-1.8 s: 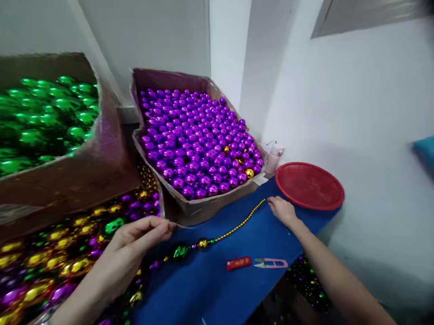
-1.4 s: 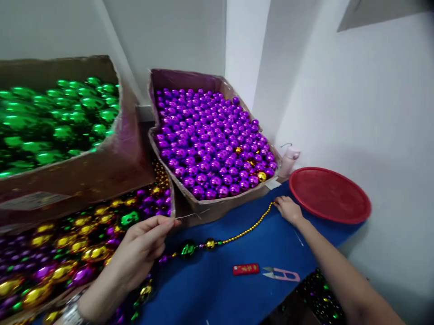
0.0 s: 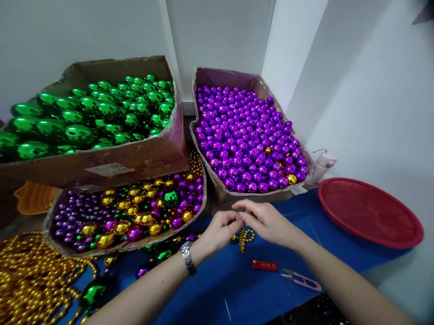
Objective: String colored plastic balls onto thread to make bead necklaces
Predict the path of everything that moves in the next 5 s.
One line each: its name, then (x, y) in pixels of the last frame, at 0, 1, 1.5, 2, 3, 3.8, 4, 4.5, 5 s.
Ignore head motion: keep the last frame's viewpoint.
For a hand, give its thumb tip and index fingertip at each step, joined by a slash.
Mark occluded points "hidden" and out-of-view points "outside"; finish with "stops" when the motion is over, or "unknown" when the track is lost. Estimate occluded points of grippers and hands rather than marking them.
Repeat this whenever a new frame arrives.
green, purple and gold bead necklace: (178, 246) (162, 250) (176, 290) (203, 256) (227, 261) (223, 258) (241, 247) (238, 255) (216, 255)
long white thread: hidden (272, 201) (269, 194) (252, 218) (281, 218) (267, 223) (269, 223) (266, 222) (259, 224)
left hand: (248, 220)/(245, 232) (256, 218)/(257, 224) (234, 228)/(232, 237) (274, 302)/(267, 307) (241, 246)/(247, 233) (238, 233)/(228, 203) (240, 239)/(230, 201) (233, 238)/(241, 221) (210, 232)/(208, 244)
right hand: (243, 215)/(233, 209) (293, 154)/(301, 167) unknown

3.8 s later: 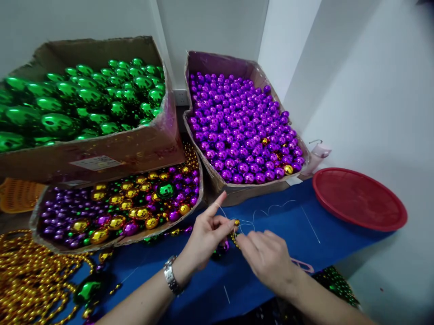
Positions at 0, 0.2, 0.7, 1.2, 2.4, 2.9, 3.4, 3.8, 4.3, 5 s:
green, purple and gold bead necklace: (221, 248) (239, 237) (237, 245) (214, 246) (221, 243) (194, 247) (220, 253) (232, 221) (223, 233) (214, 251)
long white thread: (264, 213) (267, 212) (263, 212) (256, 214) (269, 211) (236, 236) (241, 247) (263, 214) (270, 211) (263, 212)
left hand: (235, 223)/(225, 195) (238, 229)/(227, 192) (231, 229)/(239, 211) (208, 223)/(205, 235) (218, 221)/(226, 229) (206, 178)/(204, 193) (226, 228)/(225, 239) (230, 221)/(233, 230) (222, 210)/(221, 223) (219, 204)/(218, 217)
right hand: (243, 242)/(238, 242) (247, 235)/(240, 231) (234, 232)/(233, 242) (245, 234)/(243, 246) (243, 226)/(238, 226) (236, 201)/(251, 206) (235, 222)/(245, 231) (226, 241)/(228, 244) (232, 235)/(238, 214) (226, 258)/(241, 220)

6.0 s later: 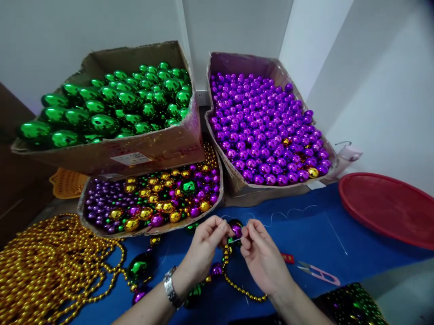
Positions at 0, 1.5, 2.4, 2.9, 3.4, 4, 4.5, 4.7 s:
long white thread: (275, 215) (279, 214) (274, 214) (295, 209) (284, 213) (273, 219) (276, 213) (278, 214)
left hand: (229, 223)/(230, 235) (225, 243)/(236, 227) (211, 225)/(209, 238) (233, 227)/(237, 226) (221, 220)/(224, 227) (226, 224)/(225, 237) (212, 224)/(212, 232) (208, 219)/(209, 230)
right hand: (249, 226)/(249, 229) (236, 240)/(238, 245) (257, 217)/(262, 229) (246, 223)/(241, 226) (232, 230)/(225, 223) (221, 231)/(218, 237) (258, 211)/(250, 220) (259, 209)/(259, 215)

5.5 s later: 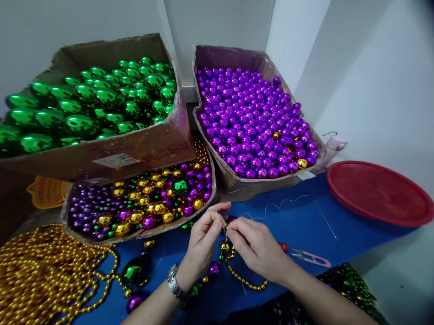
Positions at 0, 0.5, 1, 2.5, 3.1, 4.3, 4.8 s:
green, purple and gold bead necklace: (222, 257) (225, 256) (237, 266) (225, 259) (230, 256) (236, 260) (238, 262)
red lighter: (283, 247) (283, 247) (283, 247) (283, 247) (283, 247) (263, 220) (261, 220)
pink thread snips: (311, 257) (311, 257) hidden (254, 232) (287, 232) hidden hidden
long white thread: (268, 208) (274, 206) (257, 220) (251, 222) stops
left hand: (220, 221)/(224, 230) (229, 223)/(237, 218) (258, 245)/(267, 242) (249, 238)/(254, 220) (243, 234)/(247, 213) (245, 220)/(256, 218) (247, 216)/(257, 217)
right hand: (231, 234)/(228, 241) (234, 226)/(236, 241) (276, 195)/(270, 204) (258, 233)/(249, 234) (286, 233)/(282, 226) (261, 224)/(260, 223) (257, 224)/(263, 221)

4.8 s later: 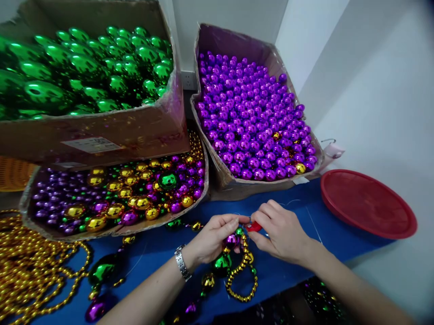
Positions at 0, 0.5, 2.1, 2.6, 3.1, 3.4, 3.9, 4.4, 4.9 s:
red lighter: (255, 227) (253, 227) hidden hidden (272, 266) (261, 269) stops

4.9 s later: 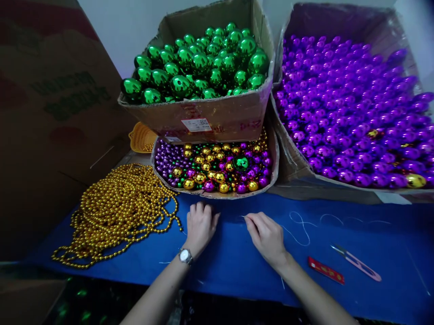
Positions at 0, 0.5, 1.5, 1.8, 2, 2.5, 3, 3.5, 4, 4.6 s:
left hand: (220, 215)/(215, 214) (220, 213)/(219, 219) (223, 223)/(221, 221) (222, 225)/(216, 206) (220, 222)/(212, 203) (223, 224)/(227, 223) (223, 222)/(223, 229) (224, 225)/(224, 233) (222, 228)/(227, 231) (218, 225)/(222, 229)
right hand: (249, 220)/(245, 221) (248, 216)/(245, 215) (232, 242)/(230, 234) (232, 231)/(222, 210) (227, 231)/(216, 226) (235, 224)/(225, 216) (231, 228)/(226, 228) (231, 228)/(224, 219) (228, 226)/(222, 226) (248, 205)/(245, 208)

